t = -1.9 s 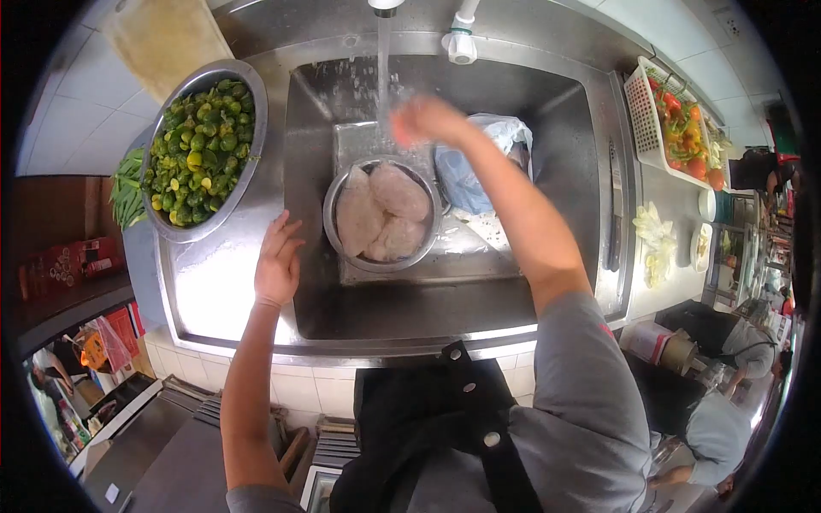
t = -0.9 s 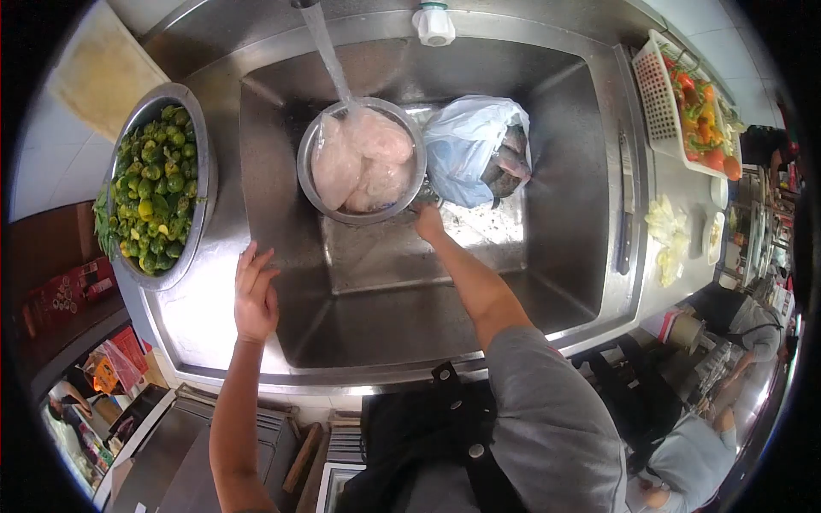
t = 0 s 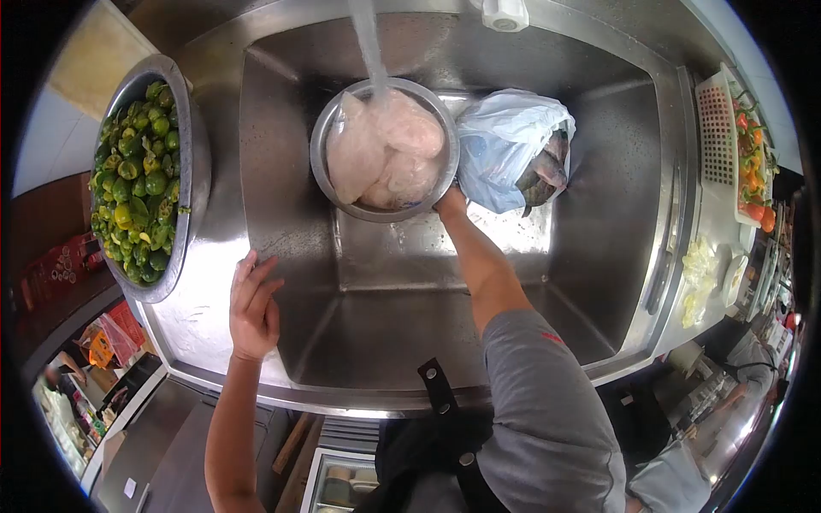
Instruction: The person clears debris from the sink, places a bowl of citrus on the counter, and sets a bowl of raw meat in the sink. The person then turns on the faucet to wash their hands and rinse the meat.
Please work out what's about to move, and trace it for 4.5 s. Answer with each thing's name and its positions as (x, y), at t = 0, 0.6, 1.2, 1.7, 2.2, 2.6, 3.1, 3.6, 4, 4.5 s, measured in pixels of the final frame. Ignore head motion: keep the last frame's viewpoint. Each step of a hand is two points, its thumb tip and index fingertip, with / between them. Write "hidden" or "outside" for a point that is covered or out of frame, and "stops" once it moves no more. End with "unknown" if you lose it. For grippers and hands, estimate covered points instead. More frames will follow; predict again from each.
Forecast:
white faucet knob: (504, 15) (504, 15) (504, 15) outside (499, 6) stops
left hand: (264, 301)/(276, 285) (263, 305)/(271, 295) (262, 314)/(269, 307) (260, 312)/(266, 305) (261, 308)/(268, 300) (262, 302)/(270, 289) (262, 303)/(272, 290) (258, 311)/(265, 304) (261, 309)/(266, 303) (260, 303)/(268, 291)
right hand: (432, 188)/(441, 177) (426, 217)/(431, 216) (154, 100)/(161, 85) outside/(515, 12) (457, 205)/(451, 203) (346, 231)/(337, 222) (489, 268)/(485, 261) (331, 366)/(330, 358) (164, 192)/(162, 171) (436, 200)/(434, 185)

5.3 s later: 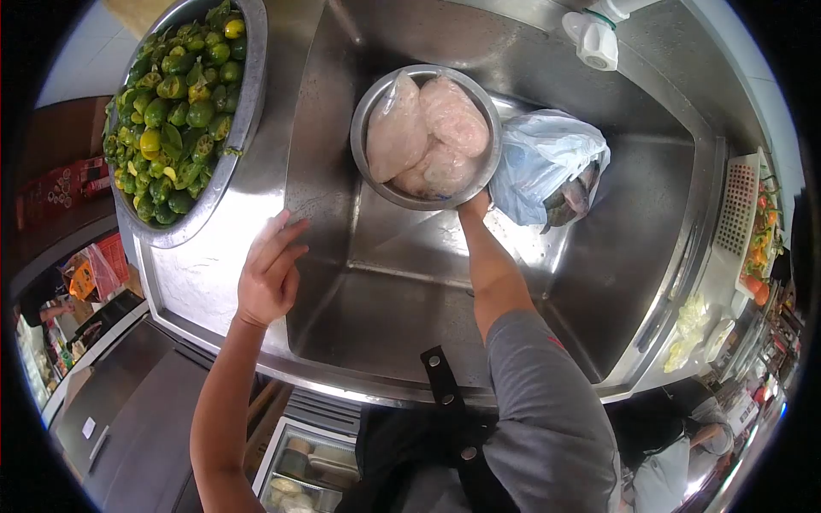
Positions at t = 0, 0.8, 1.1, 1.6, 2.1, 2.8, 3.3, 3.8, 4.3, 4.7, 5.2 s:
right hand: (460, 179)/(469, 179) (457, 178)/(470, 175) (456, 183)/(470, 171) (459, 181)/(466, 171) (455, 274)/(455, 272) (312, 294)/(295, 293) (470, 268)/(480, 264) (371, 270)/(373, 259) (458, 263)/(457, 258) (526, 282)/(520, 278) (525, 282)/(526, 279)

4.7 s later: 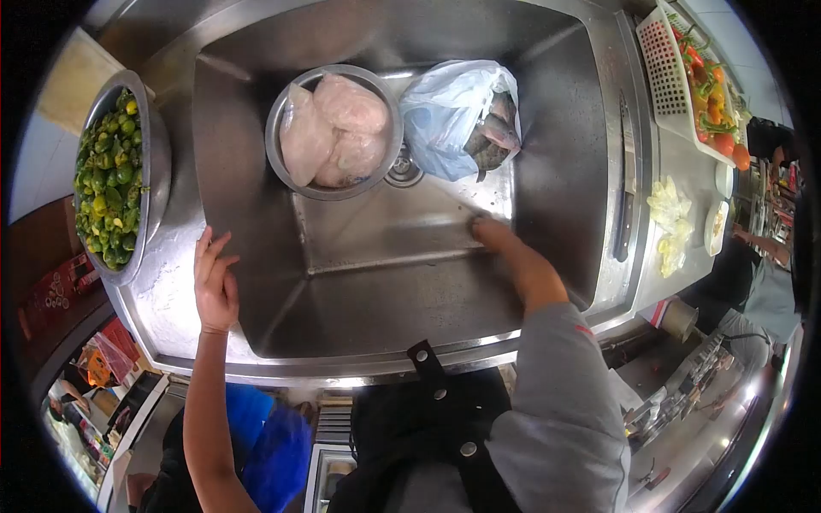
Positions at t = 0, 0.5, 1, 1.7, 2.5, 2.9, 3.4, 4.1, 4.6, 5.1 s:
left hand: (224, 273)/(233, 262) (223, 274)/(234, 263) (219, 277)/(228, 269) (219, 280)/(222, 274) (219, 279)/(225, 268) (221, 274)/(228, 262) (219, 278)/(226, 268) (219, 283)/(224, 278) stops
right hand: (482, 235)/(476, 233) (483, 235)/(484, 232) (468, 285)/(469, 281) (334, 375)/(332, 362) (381, 237)/(377, 232) (436, 230)/(436, 228) (441, 279)/(439, 280) (451, 358)/(448, 346) (43, 300)/(27, 295) outside

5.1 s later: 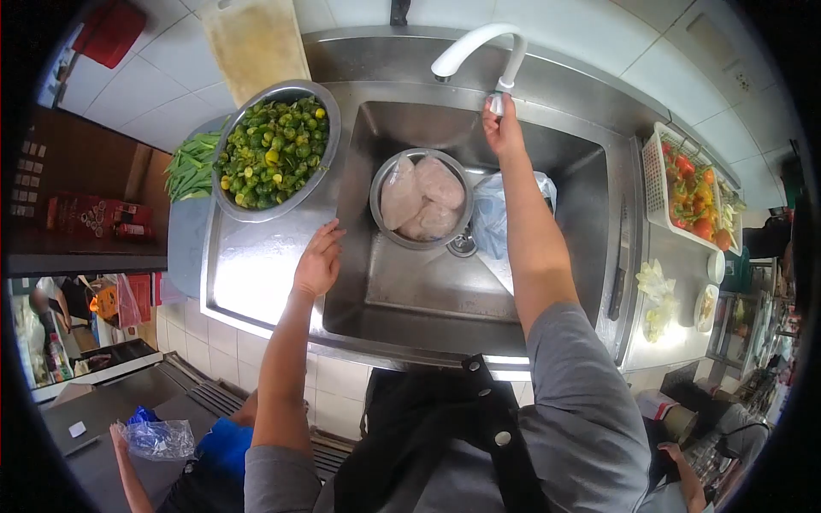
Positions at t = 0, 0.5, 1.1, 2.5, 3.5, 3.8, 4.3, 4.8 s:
left hand: (334, 254)/(340, 253) (333, 256)/(338, 253) (355, 223)/(357, 212) (422, 69)/(439, 68) (424, 67)/(441, 69) (424, 68)/(445, 67) (426, 67)/(449, 65) (414, 80)/(431, 85)
right hand: (514, 96)/(496, 100) (463, 126)/(460, 133) (453, 68)/(445, 63) (485, 98)/(500, 107) stops

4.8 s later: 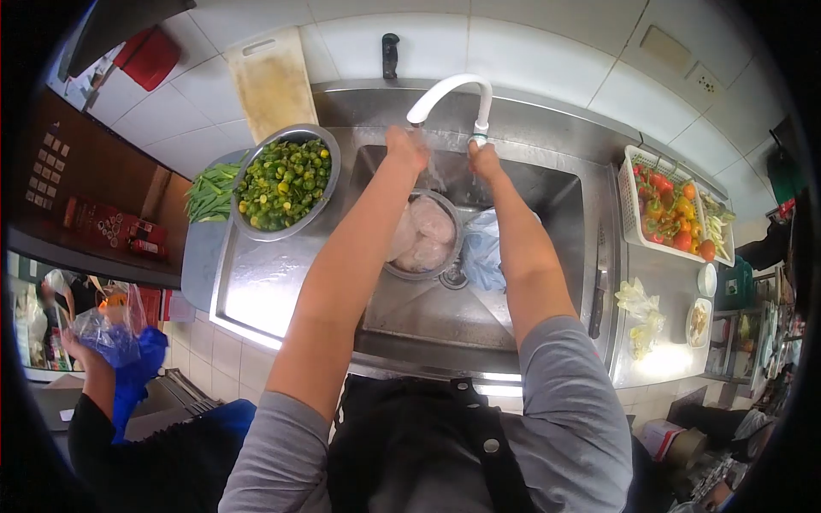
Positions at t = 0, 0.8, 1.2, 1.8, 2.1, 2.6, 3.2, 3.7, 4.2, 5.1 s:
left hand: (398, 126)/(411, 130) (403, 126)/(414, 127) (406, 127)/(428, 130) (341, 257)/(350, 245) (330, 274)/(327, 246) (327, 272)/(322, 243) (327, 272)/(322, 242) (329, 267)/(326, 240) stops
right hand: (468, 140)/(480, 148) (468, 143)/(486, 148) (473, 139)/(470, 152) (473, 139)/(469, 151) (465, 141)/(483, 151) (469, 139)/(476, 149) (443, 230)/(446, 230) (437, 301)/(438, 301) (443, 269)/(443, 266) (420, 333)/(418, 329)

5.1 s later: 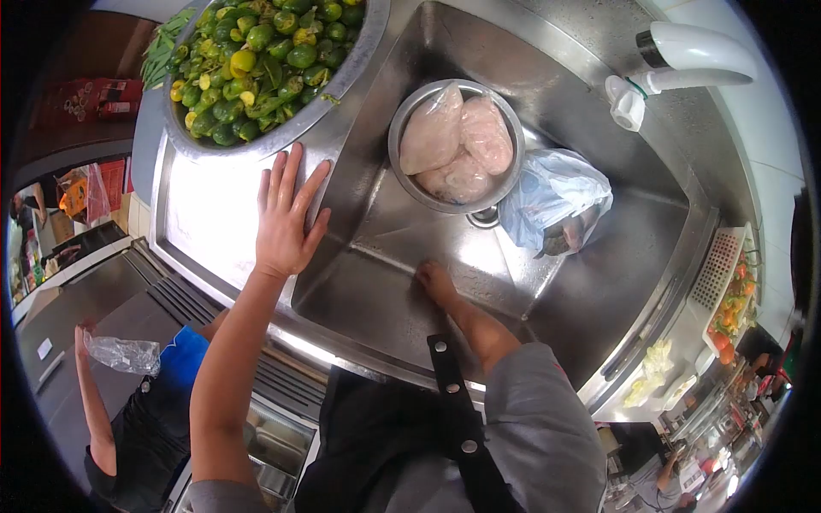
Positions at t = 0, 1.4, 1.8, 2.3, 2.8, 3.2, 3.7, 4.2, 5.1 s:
left hand: (322, 209)/(324, 164) (316, 219)/(317, 176) (316, 222)/(314, 179) (313, 225)/(306, 183) unknown
right hand: (422, 272)/(421, 266) (331, 269)/(325, 266) (319, 323)/(310, 321) (330, 374)/(332, 358) (330, 376)/(327, 356) (332, 359)/(335, 346) (339, 358)/(341, 348) (323, 360)/(323, 352) (667, 368)/(672, 386)

